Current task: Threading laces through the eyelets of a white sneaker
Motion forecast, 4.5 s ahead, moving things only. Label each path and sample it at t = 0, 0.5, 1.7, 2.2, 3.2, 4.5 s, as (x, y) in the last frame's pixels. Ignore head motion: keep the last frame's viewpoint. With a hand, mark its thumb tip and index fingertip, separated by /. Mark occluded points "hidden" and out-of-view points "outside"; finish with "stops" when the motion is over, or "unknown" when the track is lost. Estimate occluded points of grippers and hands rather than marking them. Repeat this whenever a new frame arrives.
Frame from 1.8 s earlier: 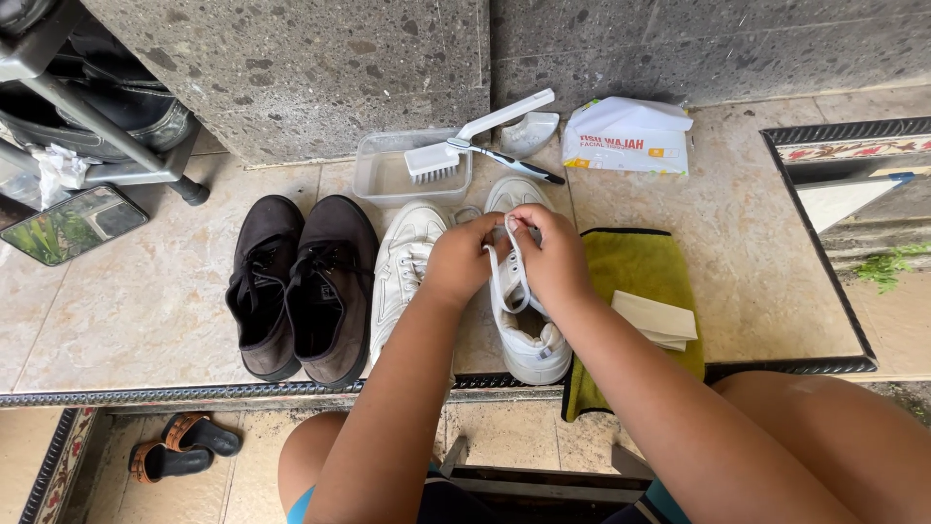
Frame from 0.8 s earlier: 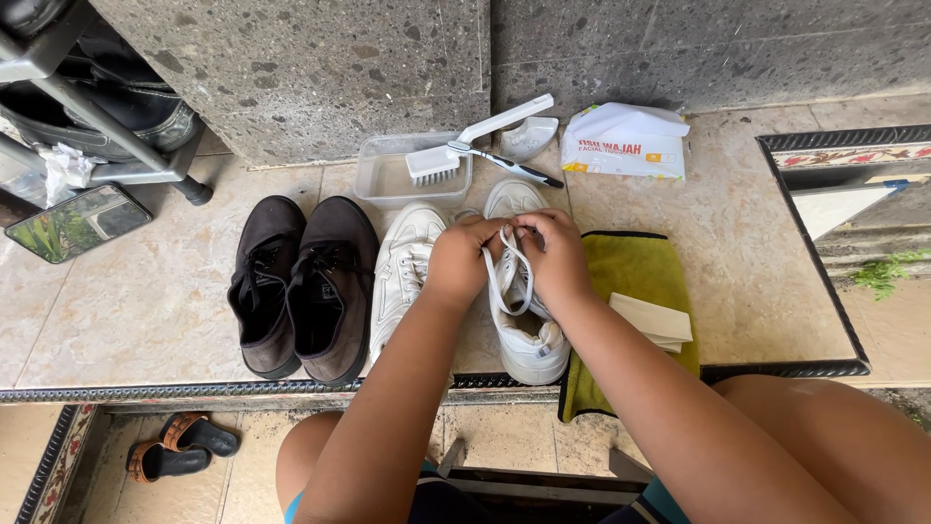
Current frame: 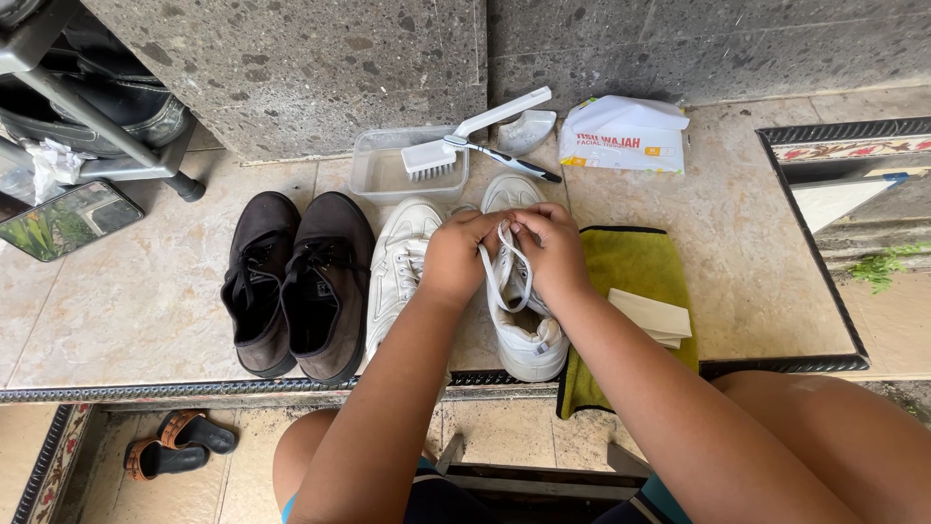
left hand: (500, 225)/(511, 217) (502, 222)/(512, 218) (507, 234)/(509, 217) (516, 238)/(510, 219) (504, 222)/(508, 220) (509, 231)/(507, 215)

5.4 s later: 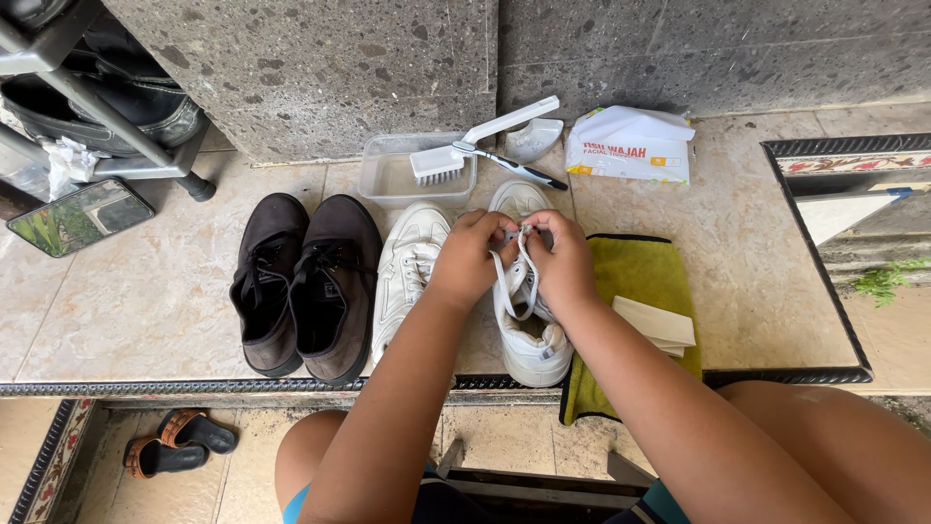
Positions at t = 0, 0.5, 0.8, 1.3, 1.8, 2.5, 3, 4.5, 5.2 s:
left hand: (518, 243)/(511, 232) (519, 244)/(512, 233) (520, 242)/(513, 231) (521, 237)/(521, 238) (510, 229)/(518, 225) (508, 226)/(517, 215) (511, 236)/(501, 221) (523, 237)/(525, 233) (523, 237)/(523, 232)

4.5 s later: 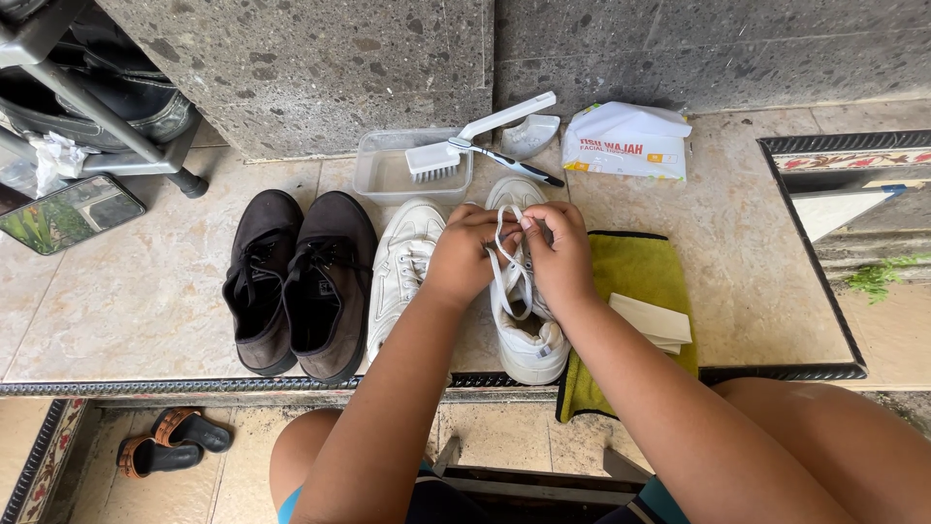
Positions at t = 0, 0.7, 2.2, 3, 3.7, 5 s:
white shoelace: (511, 263) (510, 263) (510, 261) (510, 259) (507, 267) (479, 288)
left hand: (520, 234)/(521, 231) (520, 235)/(519, 230) (513, 234)/(505, 226) (515, 234)/(507, 226) (479, 219)/(470, 220) (432, 215)/(435, 195)

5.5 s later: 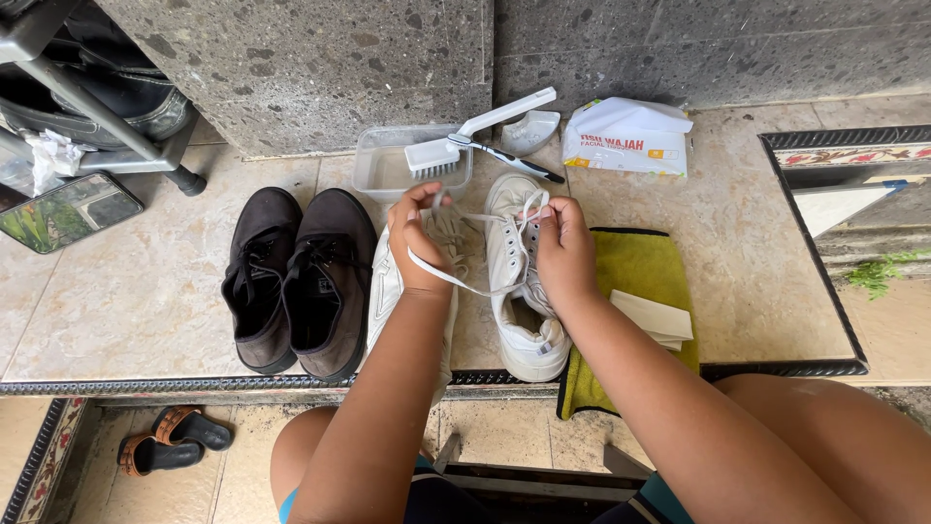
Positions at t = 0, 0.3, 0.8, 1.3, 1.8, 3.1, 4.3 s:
white shoelace: (480, 290) (481, 292) (487, 294) (500, 295) (509, 295) (514, 259) (523, 253)
left hand: (415, 218)/(441, 189) (420, 222)/(456, 191) (445, 195)/(447, 200) (506, 242)/(500, 229) (459, 250)/(466, 230) (509, 223)/(517, 216) (515, 230)/(513, 219)
right hand: (550, 209)/(540, 211) (548, 208)/(538, 212) (553, 208)/(541, 211) (557, 210)/(544, 212) (551, 210)/(540, 210) (516, 225)/(515, 223) (526, 222)/(514, 212)

